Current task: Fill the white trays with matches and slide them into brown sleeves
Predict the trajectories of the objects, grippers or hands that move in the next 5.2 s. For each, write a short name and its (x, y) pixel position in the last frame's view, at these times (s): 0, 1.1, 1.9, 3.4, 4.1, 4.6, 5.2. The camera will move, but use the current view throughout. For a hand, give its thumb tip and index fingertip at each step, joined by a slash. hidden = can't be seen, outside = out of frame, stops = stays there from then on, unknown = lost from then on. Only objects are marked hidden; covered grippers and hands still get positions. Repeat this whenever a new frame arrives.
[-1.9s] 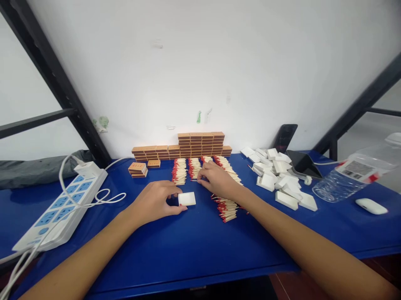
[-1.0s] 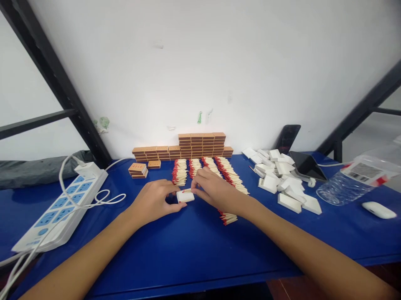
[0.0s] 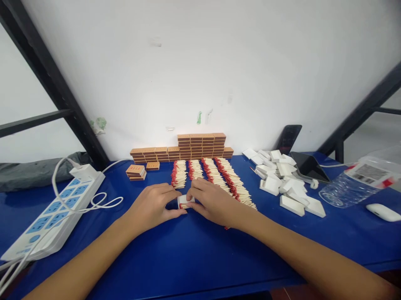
white matchbox tray: (184, 202) (188, 197) (190, 206) (192, 210) (191, 205) stops
red-tipped match: hidden hidden hidden (201, 181) (196, 194) (192, 203) (190, 207)
left hand: (186, 210)/(181, 199) (186, 205)/(183, 194) (187, 215)/(184, 203) (190, 215)/(186, 208) (191, 213)/(186, 202) stops
right hand: (188, 202)/(190, 202) (201, 182)/(204, 183) (201, 181)/(202, 184) (206, 179)/(207, 185) (199, 192)/(202, 197) (195, 196)/(199, 201) (194, 202)/(195, 205)

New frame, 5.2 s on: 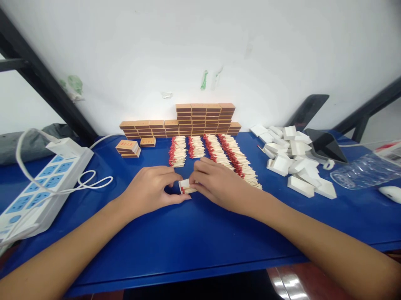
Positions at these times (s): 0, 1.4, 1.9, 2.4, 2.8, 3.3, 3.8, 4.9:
red-tipped match: hidden (199, 164) (199, 169) (198, 173) (196, 172) (187, 180) hidden hidden
left hand: (190, 195)/(181, 184) (184, 195)/(177, 187) (184, 193)/(176, 187) (184, 194)/(176, 186) (183, 193)/(176, 186) (183, 191)/(174, 184) (184, 193)/(177, 186) (181, 189)/(175, 182)
right hand: (192, 182)/(194, 185) (205, 160)/(206, 164) (205, 161)/(208, 165) (203, 165)/(208, 166) (199, 171)/(202, 170) (189, 176)/(192, 178) (202, 156)/(202, 158) (200, 162)/(202, 165)

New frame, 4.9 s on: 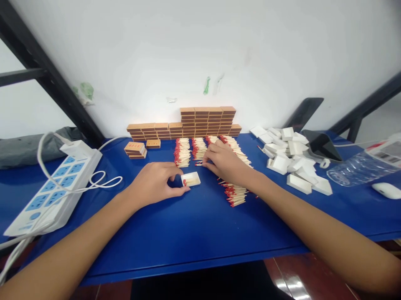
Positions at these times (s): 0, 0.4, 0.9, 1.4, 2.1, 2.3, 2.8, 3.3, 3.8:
red-tipped match: (200, 165) (193, 174) hidden hidden hidden hidden hidden hidden hidden
red-tipped match: hidden hidden hidden (200, 164) (190, 177) hidden hidden hidden hidden
red-tipped match: hidden hidden hidden hidden hidden hidden (198, 164) (190, 175) hidden
right hand: (203, 162)/(205, 165) (197, 170)/(199, 173) (206, 161)/(204, 160) (202, 162)/(202, 163) (194, 172)/(196, 176) (196, 167)/(198, 171) (201, 161)/(201, 163) (193, 171)/(196, 176) (204, 157)/(202, 159)

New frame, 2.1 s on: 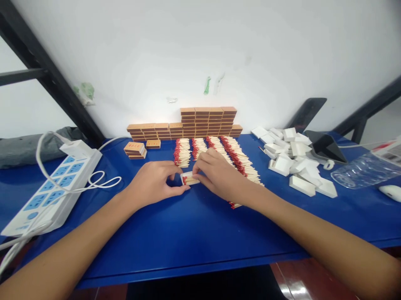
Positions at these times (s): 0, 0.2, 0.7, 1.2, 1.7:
red-tipped match: hidden hidden (198, 165) (190, 176) hidden
right hand: (194, 173)/(196, 177) (196, 167)/(198, 171) (201, 162)/(202, 164) (193, 172)/(196, 176) (204, 158)/(202, 160)

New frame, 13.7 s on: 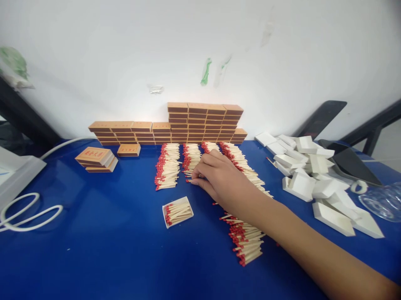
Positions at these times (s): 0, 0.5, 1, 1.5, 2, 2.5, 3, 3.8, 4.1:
red-tipped match: (191, 181) (177, 204) hidden hidden hidden hidden hidden hidden hidden
red-tipped match: hidden hidden hidden hidden (192, 182) (186, 198) hidden hidden hidden
right hand: (192, 177)/(197, 184) (178, 200)/(184, 206) (199, 174)/(200, 177) (195, 180)/(195, 179) (196, 179)/(198, 183) (192, 195)/(195, 202) (197, 182)/(198, 186) (200, 175)/(203, 175) (192, 174)/(195, 175)

